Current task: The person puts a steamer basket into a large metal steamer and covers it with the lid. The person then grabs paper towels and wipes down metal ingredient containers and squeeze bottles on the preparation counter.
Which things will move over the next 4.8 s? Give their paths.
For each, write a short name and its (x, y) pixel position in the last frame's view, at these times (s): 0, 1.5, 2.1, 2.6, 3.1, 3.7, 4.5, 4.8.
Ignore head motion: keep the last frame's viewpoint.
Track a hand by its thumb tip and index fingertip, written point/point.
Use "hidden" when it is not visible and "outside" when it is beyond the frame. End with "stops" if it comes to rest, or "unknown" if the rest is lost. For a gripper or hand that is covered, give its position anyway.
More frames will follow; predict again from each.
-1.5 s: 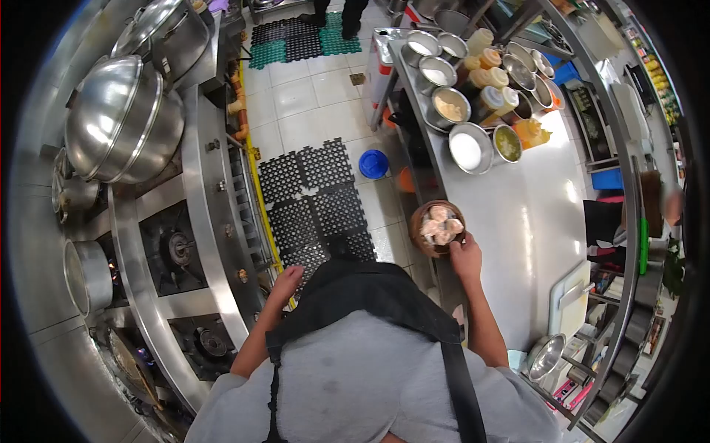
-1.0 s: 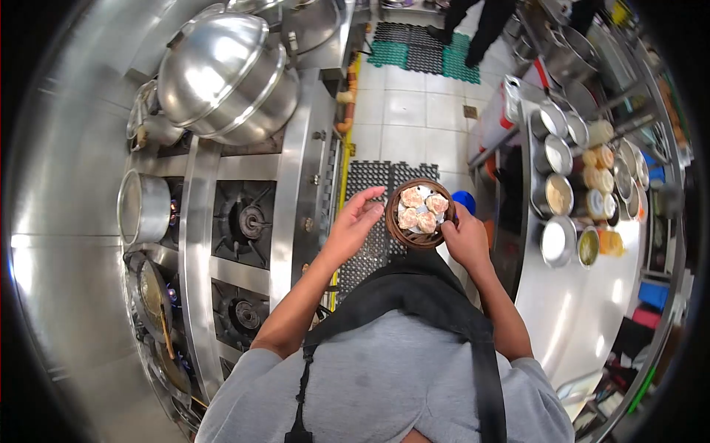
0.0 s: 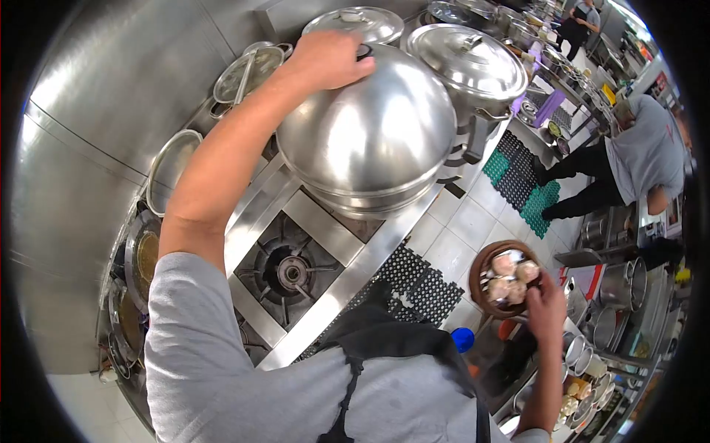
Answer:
domed steel steamer lid: (366, 120) (332, 83) (371, 119) (413, 116) (385, 106) (428, 144) (406, 143) (406, 143)
perforated steel steamer tier with black handles: (377, 199) (377, 199) (377, 199) (394, 173) (389, 145) (418, 183) (410, 201) (410, 201)
left hand: (367, 61)/(358, 43) (274, 8)/(273, 16) (350, 44)/(344, 23) (486, 156)/(490, 122) (473, 127)/(484, 94) (502, 189)/(515, 165) (381, 264)/(383, 275) (383, 266)/(384, 275)
right hand: (537, 293)/(537, 274) (528, 154)/(527, 148) (455, 394)/(452, 398) (448, 384)/(443, 383) (425, 401)/(420, 400) (426, 412)/(420, 411) (384, 433)/(378, 431) (376, 430)/(368, 426)

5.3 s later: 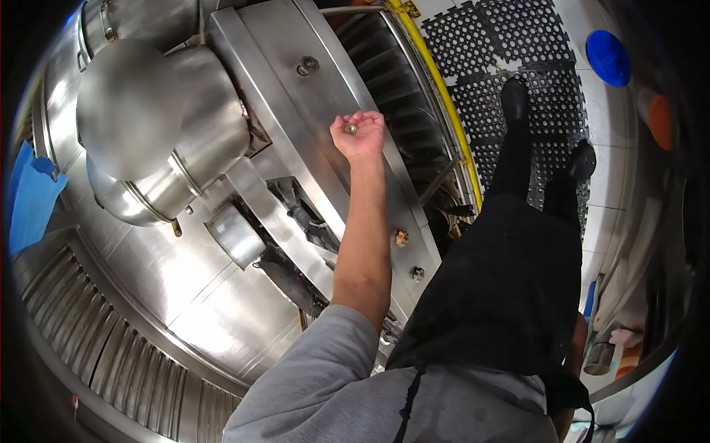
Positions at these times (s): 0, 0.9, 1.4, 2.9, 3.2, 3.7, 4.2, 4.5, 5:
left hand: (337, 117)/(345, 124) (335, 117)/(347, 121) (460, 213)/(463, 222) (489, 286)/(495, 259) (505, 257)/(505, 222) (482, 229)/(497, 211) (447, 175)/(463, 166) (456, 137)/(468, 128) (425, 105)/(439, 97)
right hand: (570, 311)/(566, 310) (574, 308)/(566, 302) (563, 321)/(558, 314) (586, 349)/(584, 340) (585, 345)/(585, 336) (574, 325)/(579, 312) (578, 298)/(597, 276) (601, 421)/(657, 350) unknown

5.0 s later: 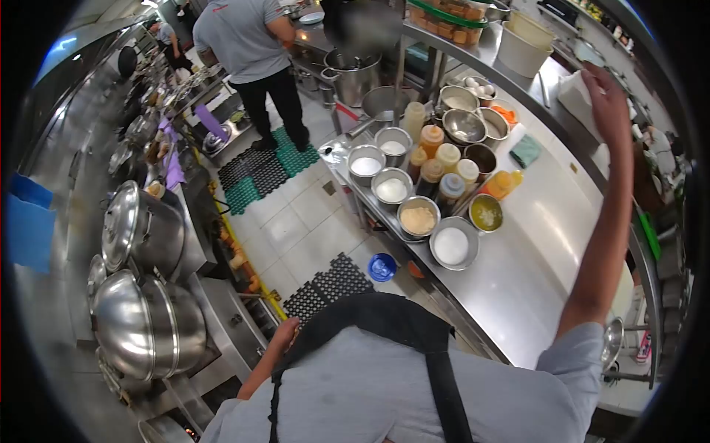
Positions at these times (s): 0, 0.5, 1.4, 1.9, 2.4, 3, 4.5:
white paper towel: (577, 94) (581, 94) (588, 88) (608, 92) (411, 245) (428, 234) (471, 268)
steel container of white seasoning: (366, 164) (366, 164) (366, 164) (366, 163) (363, 161) (388, 189) (428, 224)
left hand: (296, 319)/(301, 318) (296, 321)/(298, 319) (328, 180)/(332, 184) (356, 166)/(344, 170) (347, 159)/(343, 165) (370, 174)/(363, 178) (409, 183)/(441, 208)
right hand: (584, 75)/(584, 63) (592, 88)/(594, 90) (595, 93)/(595, 93) (614, 94)/(617, 100) (407, 248)/(418, 234) (435, 217)/(453, 213) (474, 273)/(480, 249)

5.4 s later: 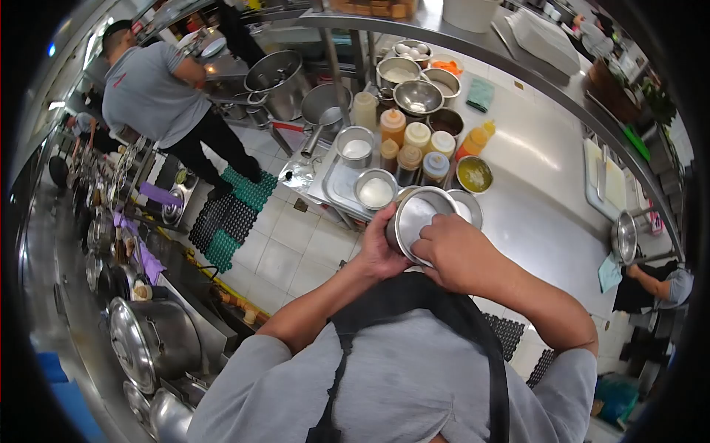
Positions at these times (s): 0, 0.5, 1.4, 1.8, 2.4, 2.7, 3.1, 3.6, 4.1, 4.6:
white paper towel: (426, 235) (438, 228) (436, 224) (444, 202) (449, 204) (448, 216) (453, 220) (451, 216) (453, 230) (450, 242)
steel container of white seasoning: (425, 225) (447, 224) (440, 211) (452, 201) (453, 204) (454, 212) (458, 215) (455, 217) (452, 226) (458, 217)
left hand: (387, 199)/(426, 202) (427, 202)/(448, 197) (412, 183)/(443, 195) (418, 187)/(446, 190) (419, 182)/(453, 189) (428, 185)/(456, 196) (430, 181)/(460, 201) (431, 185)/(457, 199) (434, 193)/(452, 210) (458, 205)/(444, 191)
right hand: (431, 271)/(424, 255) (420, 261)/(434, 258) (433, 252)/(440, 241) (430, 241)/(437, 236) (432, 241)/(442, 234) (434, 248)/(444, 241) (446, 253)/(452, 246) (442, 254)/(449, 246) (458, 267)/(457, 262) (440, 257)/(440, 241)

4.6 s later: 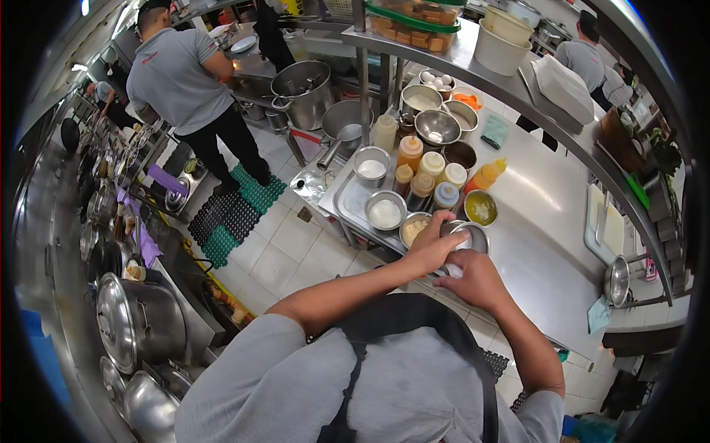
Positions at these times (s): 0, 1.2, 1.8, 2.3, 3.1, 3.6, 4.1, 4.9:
white paper towel: (454, 268) hidden hidden hidden (485, 295) (488, 260) (495, 245) (430, 275)
steel container of white seasoning: (464, 246) (338, 200) (347, 189) stops
steel container of off-white seasoning: (385, 210) (385, 210) (385, 210) (385, 210) (405, 227) (457, 262) (414, 218) (431, 251)
left hand: (464, 235)/(452, 220) (325, 204)/(326, 194) (333, 189)/(328, 184) (341, 207)/(339, 215) (388, 236)/(376, 237) (415, 216)/(437, 231) (384, 206)/(419, 212) (405, 230)/(438, 239)
right hand: (442, 281)/(444, 266) (482, 355)/(484, 355) (484, 360)/(482, 357) (478, 383)/(477, 385) (488, 292)/(487, 283) (474, 259)/(474, 245) (498, 252)/(495, 235) (438, 277)/(434, 278)

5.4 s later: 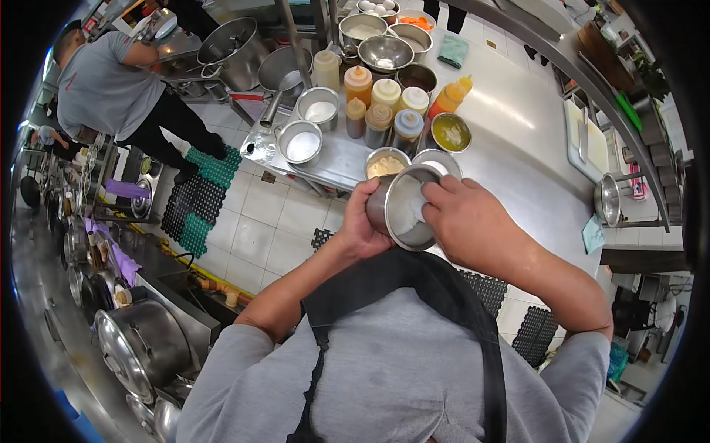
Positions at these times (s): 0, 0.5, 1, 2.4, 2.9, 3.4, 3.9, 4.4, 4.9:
white paper towel: (418, 207) (409, 216) hidden hidden hidden hidden hidden hidden (361, 190)
steel container of off-white seasoning: (410, 206) (410, 170) (420, 172) (401, 150) (421, 157) (390, 186) (368, 212) (381, 190) (355, 189)
left hand: (374, 178)/(412, 179) (364, 146)/(412, 145) (380, 149)/(413, 136) (343, 117)/(405, 133) (362, 145)/(401, 127) (353, 162)/(369, 155) (353, 181)/(371, 163) (367, 177)/(355, 155) (335, 175)/(340, 175)
right hand: (444, 232)/(440, 220) (406, 228)/(406, 211) (388, 221)/(408, 215) (406, 210)/(407, 200) (388, 218)/(403, 213) (360, 237)/(373, 231) (390, 256)/(389, 250) (376, 237)/(367, 225) (366, 196)/(356, 185)

